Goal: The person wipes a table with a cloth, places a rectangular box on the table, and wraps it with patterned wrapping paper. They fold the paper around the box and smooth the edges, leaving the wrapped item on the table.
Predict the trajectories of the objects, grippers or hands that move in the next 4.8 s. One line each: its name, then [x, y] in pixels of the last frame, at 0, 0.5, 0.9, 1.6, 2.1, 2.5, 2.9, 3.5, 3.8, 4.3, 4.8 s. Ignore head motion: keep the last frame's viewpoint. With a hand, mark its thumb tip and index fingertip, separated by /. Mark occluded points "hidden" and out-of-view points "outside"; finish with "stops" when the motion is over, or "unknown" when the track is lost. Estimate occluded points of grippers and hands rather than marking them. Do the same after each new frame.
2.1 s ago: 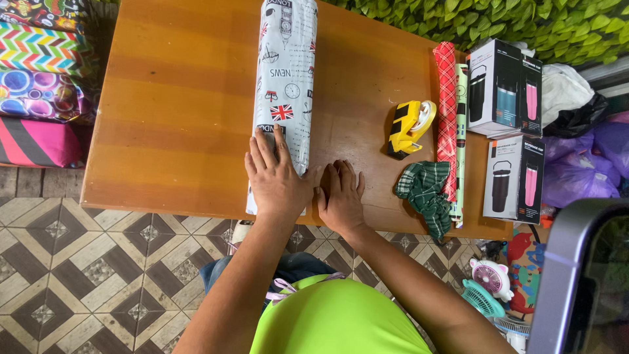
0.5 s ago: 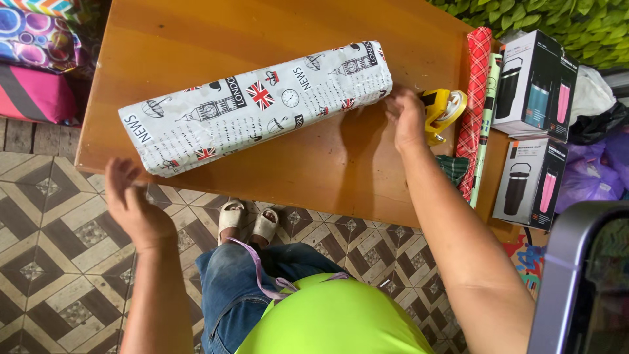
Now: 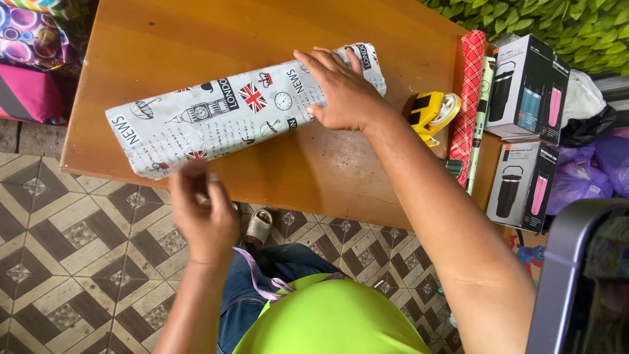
box wrapped in London-print paper: [248, 110] [259, 136] [258, 143] [263, 119] [262, 142] [260, 135] [259, 126] [263, 129] [263, 129] [249, 132] [253, 138]
left hand: [212, 179]/[206, 169] [268, 166]/[264, 152] [268, 186]/[268, 188] [272, 157]/[276, 147] [263, 182]/[264, 178] [278, 173]/[272, 171] [291, 178]/[263, 173] [315, 166]/[302, 130] [315, 166]/[281, 131] [302, 169]/[258, 146] [283, 160]/[287, 126]
right hand: [310, 112]/[298, 50] [323, 157]/[319, 101] [311, 182]/[323, 145] [325, 170]/[331, 114] [318, 173]/[327, 152] [334, 155]/[340, 143] [335, 149]/[336, 148] [335, 152]/[338, 153] [336, 154]/[338, 156] [329, 162]/[337, 159] [326, 180]/[337, 175]

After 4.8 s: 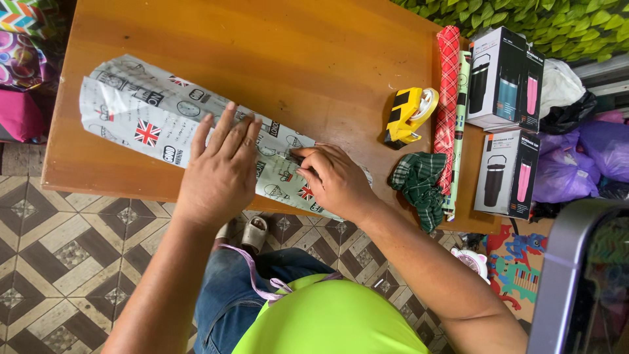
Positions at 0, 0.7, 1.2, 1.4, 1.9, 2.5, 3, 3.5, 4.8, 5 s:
box wrapped in London-print paper: [224, 138] [240, 148] [259, 155] [258, 155] [260, 147] [261, 152] stops
left hand: [253, 156]/[253, 122] [270, 137]/[264, 129] [280, 178]/[280, 171] [280, 177]/[279, 170] [316, 170]/[295, 124] [310, 175]/[293, 115] stops
right hand: [299, 173]/[309, 167] [315, 140]/[323, 136] [329, 174]/[333, 172] [327, 175]/[333, 171] [329, 170]/[334, 161] [335, 169]/[349, 159] [396, 156]/[396, 154] [422, 120]/[420, 123] [417, 150]/[412, 153] [412, 152]/[406, 157]

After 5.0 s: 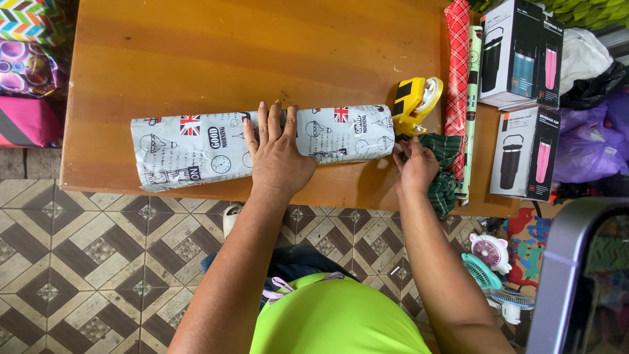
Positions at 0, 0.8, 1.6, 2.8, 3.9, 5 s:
right hand: [417, 139]/[411, 144] [395, 151]/[394, 155] [334, 186]/[337, 173] [338, 176]/[339, 165] [333, 154]/[336, 131] [327, 166]/[324, 182]

